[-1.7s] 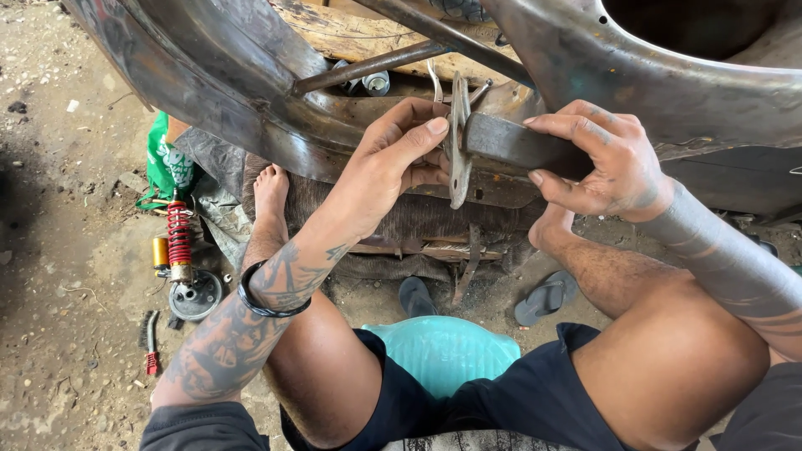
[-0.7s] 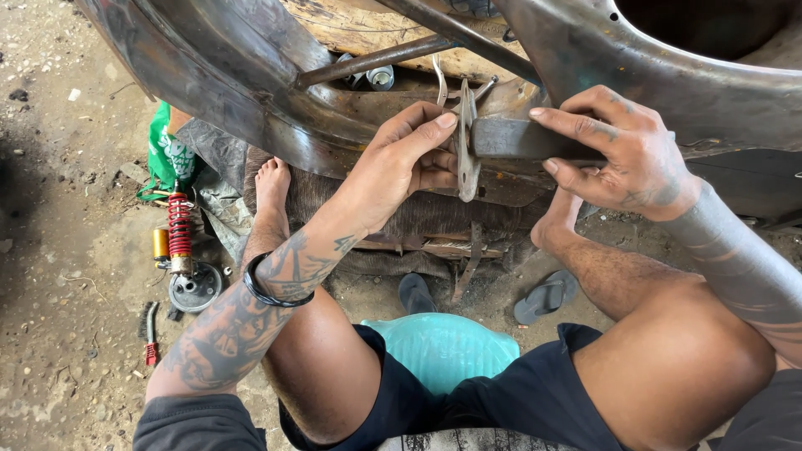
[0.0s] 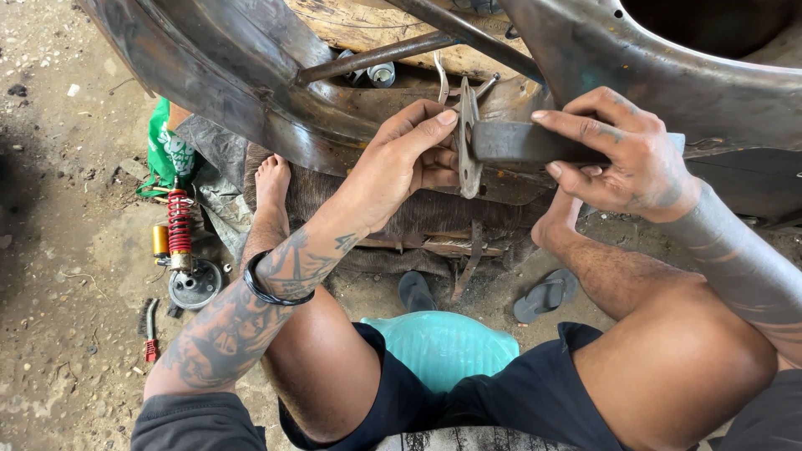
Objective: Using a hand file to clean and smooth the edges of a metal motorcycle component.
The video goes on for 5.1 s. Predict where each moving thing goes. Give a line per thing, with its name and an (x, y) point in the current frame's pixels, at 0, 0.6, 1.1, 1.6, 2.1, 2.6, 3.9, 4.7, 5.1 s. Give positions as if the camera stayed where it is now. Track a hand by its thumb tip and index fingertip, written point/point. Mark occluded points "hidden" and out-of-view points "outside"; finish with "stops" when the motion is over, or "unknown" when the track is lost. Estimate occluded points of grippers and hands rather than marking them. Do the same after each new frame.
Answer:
flat metal bracket with holes: (467, 139) (463, 136) (459, 134) (461, 135) (464, 139) (465, 141) (464, 143) (472, 157) (473, 162)
flat gray hand file: (576, 143) (567, 156) (566, 150) (571, 138) (569, 132) (568, 141) (569, 145) (560, 125) (556, 124)
left hand: (451, 117)/(455, 128) (448, 116)/(447, 128) (442, 110)/(445, 125) (443, 113)/(447, 127) (444, 119)/(449, 127) (449, 122)/(453, 128) (449, 119)/(450, 133) (459, 126)/(459, 150) (462, 129)/(466, 157)
right hand: (552, 159)/(542, 113) (546, 175)/(534, 129) (547, 169)/(536, 121) (548, 156)/(541, 108) (553, 151)/(547, 100) (549, 162)/(541, 111) (551, 162)/(543, 116) (546, 149)/(540, 106) (548, 155)/(537, 112)

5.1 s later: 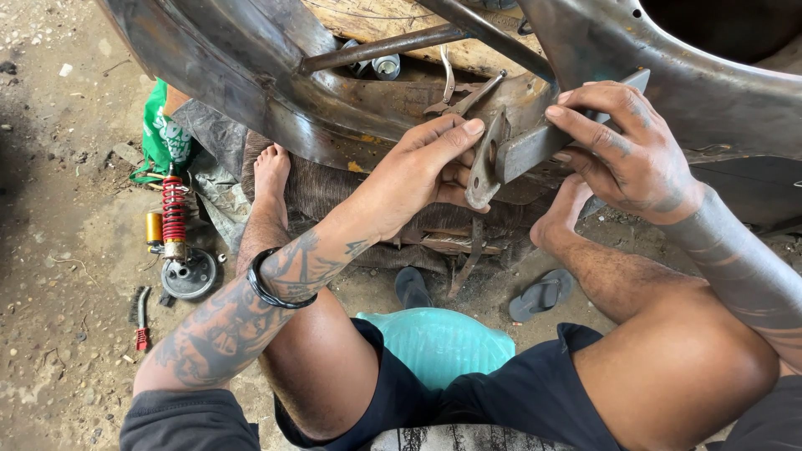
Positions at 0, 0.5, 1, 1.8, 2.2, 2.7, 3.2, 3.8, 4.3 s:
flat gray hand file: (573, 124) (571, 129) (560, 141) (561, 139) (565, 131) (560, 139) (551, 146) (554, 134) (560, 133)
left hand: (479, 126)/(480, 154) (483, 130)/(493, 160) (485, 131)/(495, 157) (483, 129)/(491, 149) (483, 130)/(490, 150) (484, 131)/(490, 150) (479, 129)/(486, 144) (473, 121)/(479, 136) (473, 120)/(485, 131)
right hand: (563, 155)/(554, 110) (560, 162)/(554, 116) (554, 172)/(544, 127) (555, 167)/(543, 126) (556, 164)/(547, 119) (557, 166)/(542, 126) (552, 174)/(534, 135) (544, 159)/(542, 111) (549, 157)/(548, 110)

